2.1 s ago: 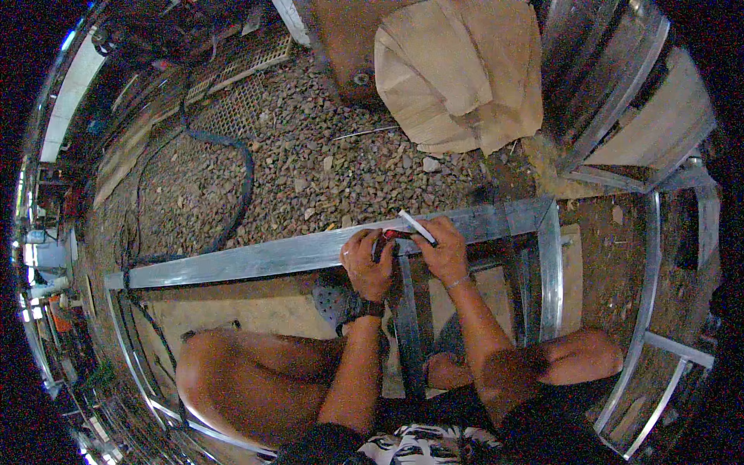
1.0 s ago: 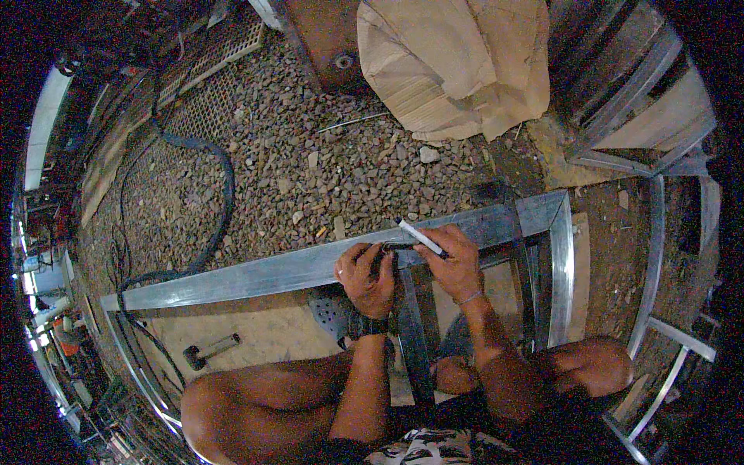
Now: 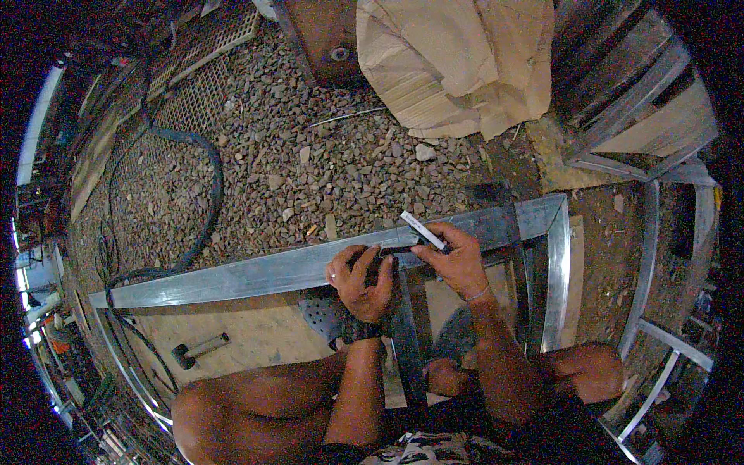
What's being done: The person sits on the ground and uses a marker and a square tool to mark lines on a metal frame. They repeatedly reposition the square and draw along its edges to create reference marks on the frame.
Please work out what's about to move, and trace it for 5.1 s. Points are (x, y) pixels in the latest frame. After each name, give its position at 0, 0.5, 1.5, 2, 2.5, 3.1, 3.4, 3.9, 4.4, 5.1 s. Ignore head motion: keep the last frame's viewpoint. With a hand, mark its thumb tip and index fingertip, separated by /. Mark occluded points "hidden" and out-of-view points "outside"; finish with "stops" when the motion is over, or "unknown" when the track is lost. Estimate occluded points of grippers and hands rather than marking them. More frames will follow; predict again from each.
white marker pen: (424, 231) (425, 232) (427, 229) (449, 193) (425, 219) (416, 224) (416, 216) (423, 215) (445, 193) (438, 200)
left hand: (387, 261)/(375, 248) (389, 261)/(375, 249) (395, 263)/(374, 244) (387, 247)/(374, 233) (381, 245)/(377, 235) (413, 263)/(389, 246) (403, 255)/(387, 245) (405, 261)/(393, 253) (402, 261)/(390, 253) (400, 264)/(387, 256)
right hand: (414, 250)/(420, 232) (413, 250)/(420, 232) (419, 247)/(425, 228) (440, 206)/(439, 210) (411, 247)/(408, 235) (434, 238)/(430, 221) (419, 231)/(420, 213) (426, 231)/(428, 216) (439, 212)/(441, 207) (425, 223)/(435, 215)

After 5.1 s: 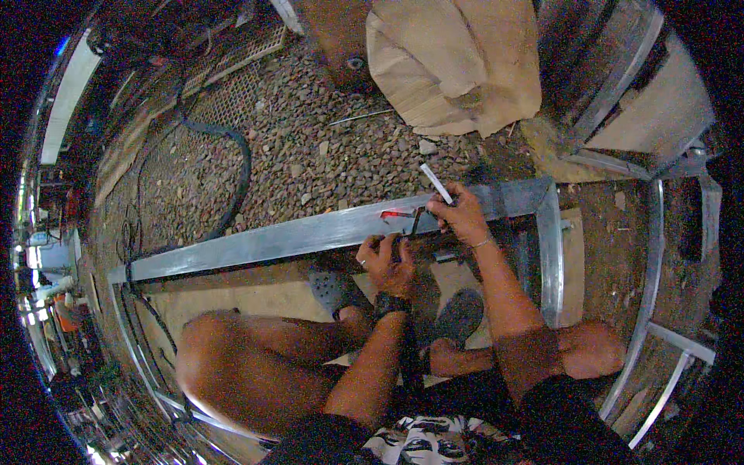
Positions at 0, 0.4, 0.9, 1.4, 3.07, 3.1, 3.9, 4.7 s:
white marker pen: (437, 184) (434, 187) (433, 187) (445, 181) (459, 197) (457, 197) (457, 191) (540, 119)
black bent metal piece: (415, 223) (420, 220) (418, 221) (416, 223) (421, 242) (420, 242) (425, 228) (486, 203)
left hand: (403, 242)/(392, 233) (406, 242)/(397, 233) (406, 243)/(398, 233) (404, 243)/(392, 233) (405, 253)/(394, 243) (406, 252)/(395, 243) (406, 249)/(394, 237) (390, 206)/(383, 190)
right hand: (425, 204)/(435, 198) (424, 208)/(435, 200) (425, 208)/(435, 201) (432, 201)/(442, 195) (428, 212)/(436, 215) (428, 213)/(436, 215) (430, 205)/(437, 212) (516, 131)/(521, 143)

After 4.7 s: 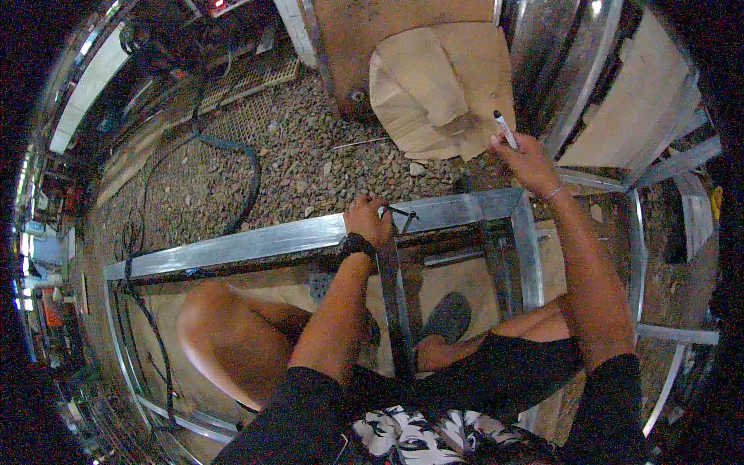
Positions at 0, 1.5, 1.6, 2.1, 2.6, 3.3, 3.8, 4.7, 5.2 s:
white marker pen: (507, 131) (492, 245) (486, 249) (534, 270) (537, 273) (531, 268) (532, 268) (543, 265) (496, 266)
steel try square: (478, 212) (473, 211) (472, 210) (514, 224) (511, 230) (499, 231) (500, 230) (509, 224) (448, 243)
black bent metal piece: (396, 210) (322, 227) stops
left hand: (385, 215)/(380, 203) (395, 235)/(388, 215) (397, 237)/(393, 223) (456, 232)/(461, 219) (482, 232)/(485, 222) (481, 230)/(486, 221) (480, 229)/(486, 220) (476, 207)/(478, 188) (453, 239)/(460, 201)
right hand: (488, 142)/(493, 153) (481, 241)/(484, 237) (479, 245)/(483, 239) (522, 257)/(512, 257) (524, 259)/(518, 255) (518, 258)/(510, 253) (518, 256)/(511, 251) (527, 251)/(517, 247) (481, 261)/(467, 260)

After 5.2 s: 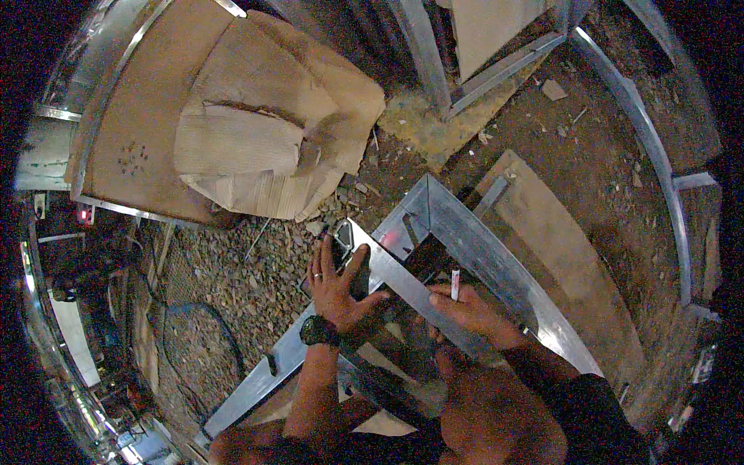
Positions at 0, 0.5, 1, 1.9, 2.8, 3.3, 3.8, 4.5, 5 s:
white marker pen: (456, 285) (458, 267) (416, 193) (399, 217) (403, 220) (439, 193) (480, 205) (483, 204) (497, 202)
steel try square: (398, 277) (404, 282) (410, 282) (407, 284) (410, 278) (412, 281) (409, 288) (410, 288) (408, 274)
left hand: (386, 293)/(365, 249) (383, 286)/(371, 246) (389, 284)/(377, 244) (387, 290)/(376, 249) (394, 285)/(382, 242) (392, 285)/(379, 244) (386, 290)/(373, 247) (387, 290)/(374, 246) (393, 283)/(381, 242)
right hand: (430, 300)/(420, 297) (447, 272)/(442, 242) (417, 214)/(405, 200) (415, 228)/(396, 217) (417, 232)/(403, 217) (438, 201)/(441, 192) (471, 202)/(477, 196) (473, 198)/(480, 198) (483, 194)/(485, 191)

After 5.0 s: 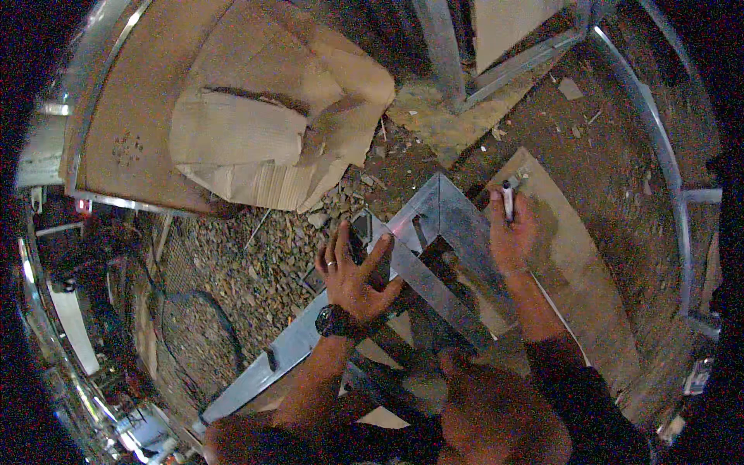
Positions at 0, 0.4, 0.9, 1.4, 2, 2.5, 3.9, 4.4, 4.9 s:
white marker pen: (508, 202) (522, 200) (482, 209) (492, 194) (487, 189) (420, 223) (438, 213) stops
right hand: (494, 194)/(496, 190) (507, 203)/(502, 192) (478, 224)/(475, 219) (483, 205)/(477, 200) (469, 195)/(470, 186) (408, 233)/(404, 216) (433, 231)/(424, 203) (428, 229)/(420, 203) (424, 222)/(417, 203)

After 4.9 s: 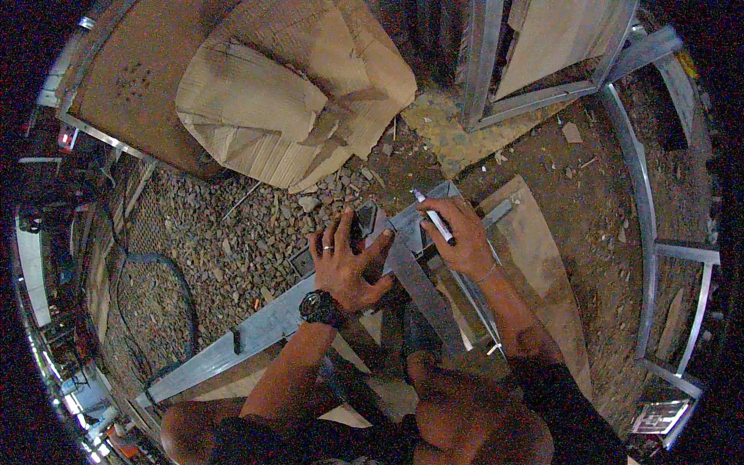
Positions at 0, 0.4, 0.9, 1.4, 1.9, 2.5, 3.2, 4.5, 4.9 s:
white marker pen: (435, 217) (436, 216) (435, 222) (420, 229) (412, 231) (410, 235) (418, 261) (481, 267) (481, 265)
steel try square: (408, 267) (408, 268) (408, 268) (394, 283) (389, 286) (385, 283) (377, 290) stops
black bent metal piece: (421, 232) (421, 232) (420, 235) (402, 243) (399, 246) (397, 249) (392, 252) stops
left hand: (387, 277)/(390, 232) (386, 280)/(389, 233) (387, 278)/(390, 233) (373, 288)/(373, 244) (367, 293)/(367, 251) (364, 293)/(362, 250) stops
right hand: (425, 225)/(423, 205) (424, 225)/(423, 204) (423, 226)/(423, 207) (411, 232)/(415, 216) (404, 234)/(405, 215) (402, 239)/(404, 222) (382, 292)/(408, 251) (468, 273)/(483, 253) (386, 287)/(402, 234)

